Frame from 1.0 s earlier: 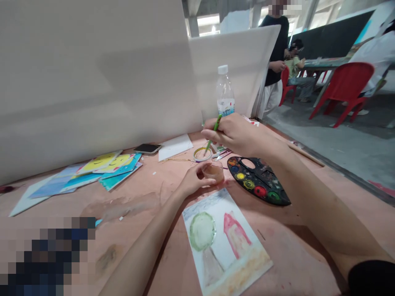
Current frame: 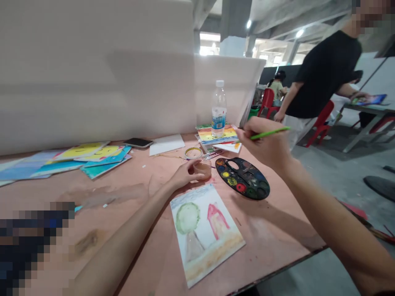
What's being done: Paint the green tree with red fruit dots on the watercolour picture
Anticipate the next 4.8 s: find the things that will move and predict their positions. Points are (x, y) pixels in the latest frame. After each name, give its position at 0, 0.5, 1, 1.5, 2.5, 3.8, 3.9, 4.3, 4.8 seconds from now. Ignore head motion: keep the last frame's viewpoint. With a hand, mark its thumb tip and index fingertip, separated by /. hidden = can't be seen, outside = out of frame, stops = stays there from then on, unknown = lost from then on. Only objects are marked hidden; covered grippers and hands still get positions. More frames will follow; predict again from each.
green-handled paintbrush: (262, 135) (292, 143) (273, 149) (268, 152) (259, 159) (260, 158) (257, 159) (257, 158) (262, 158)
left hand: (206, 178)/(204, 162) (198, 179)/(193, 169) (202, 190)/(201, 196) (206, 209)/(206, 201) stops
right hand: (233, 130)/(249, 143) (280, 135)/(273, 142) (270, 147)/(269, 149) unknown

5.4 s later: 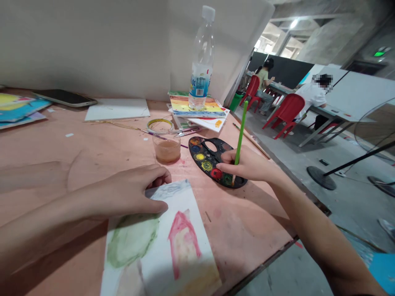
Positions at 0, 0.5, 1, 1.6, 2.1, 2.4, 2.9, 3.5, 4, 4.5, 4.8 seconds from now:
green-handled paintbrush: (240, 141) (267, 136) (235, 181) (205, 229) (202, 219) (202, 214) (201, 225) (193, 210) (198, 214) (183, 232) (182, 229)
right hand: (217, 167)/(236, 168) (221, 149)/(240, 161) (196, 201)/(212, 197) (168, 259)/(159, 263) (172, 245)/(167, 256) (171, 230)/(170, 238) (174, 234)/(171, 249) (159, 224)/(158, 225) (169, 223)/(165, 232) (142, 245)/(137, 251) (142, 242)/(134, 245)

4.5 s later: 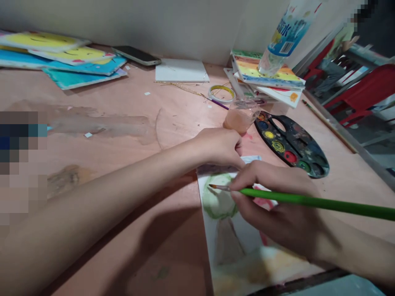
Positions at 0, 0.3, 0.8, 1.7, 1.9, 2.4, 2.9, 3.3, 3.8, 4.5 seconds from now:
green-handled paintbrush: (312, 201) (308, 198) (300, 209) (307, 230) (306, 229) (327, 221) outside outside outside (323, 172)
left hand: (245, 169)/(236, 160) (245, 166)/(236, 160) (246, 171)/(236, 160) (244, 170)/(236, 161) (244, 170)/(236, 159) (242, 169)/(236, 159) (242, 162)/(233, 156) (240, 157)/(230, 154) (248, 144)/(231, 148) (232, 164)/(231, 161)
right hand: (242, 199)/(241, 203) (241, 197)/(236, 197) (238, 203)/(237, 214) (241, 220)/(243, 235) (245, 223)/(246, 238) (263, 214)/(278, 233) (369, 82)/(363, 103) (340, 98)/(340, 126) outside/(354, 115) (252, 183)/(251, 179)

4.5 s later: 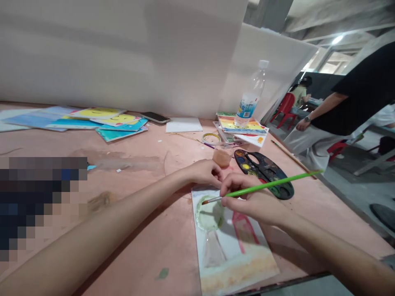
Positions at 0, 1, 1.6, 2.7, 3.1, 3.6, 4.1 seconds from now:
green-handled paintbrush: (262, 187) (270, 203) (270, 207) (271, 208) (271, 209) (275, 203) (280, 199)
right hand: (226, 198)/(225, 195) (221, 207)/(225, 212) (219, 209)/(224, 213) (221, 218)/(226, 221) (226, 223)/(229, 226) (235, 223)/(235, 226) (239, 220)/(240, 224)

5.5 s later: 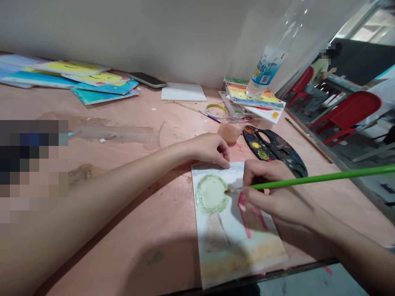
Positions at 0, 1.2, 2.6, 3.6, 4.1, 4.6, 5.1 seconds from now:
green-handled paintbrush: (312, 179) (310, 186) (304, 181) (293, 192) (291, 196) (295, 202) (265, 120)
left hand: (228, 168)/(227, 164) (227, 168)/(226, 165) (227, 167)/(225, 165) (225, 167)/(227, 165) (225, 166)/(226, 165) (226, 167)/(227, 165) (233, 157)/(217, 159)
right hand: (249, 192)/(251, 196) (248, 189)/(252, 197) (237, 181)/(240, 187) (230, 187)/(231, 191) (228, 190)/(229, 195) (229, 193)/(234, 201) unknown

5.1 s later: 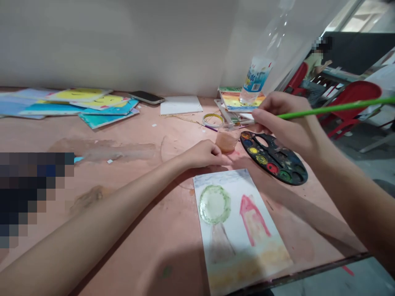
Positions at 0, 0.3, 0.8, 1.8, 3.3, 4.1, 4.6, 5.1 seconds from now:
green-handled paintbrush: (258, 132) (245, 102) (235, 108) (251, 88) (376, 167) (376, 167) (376, 168) (317, 165)
left hand: (233, 167)/(218, 169) (225, 144)/(210, 143) (228, 149)/(224, 136) (227, 150)/(224, 135) (230, 143)/(221, 131) (229, 144)/(219, 130) (232, 143)/(219, 130) (231, 151)/(223, 133)

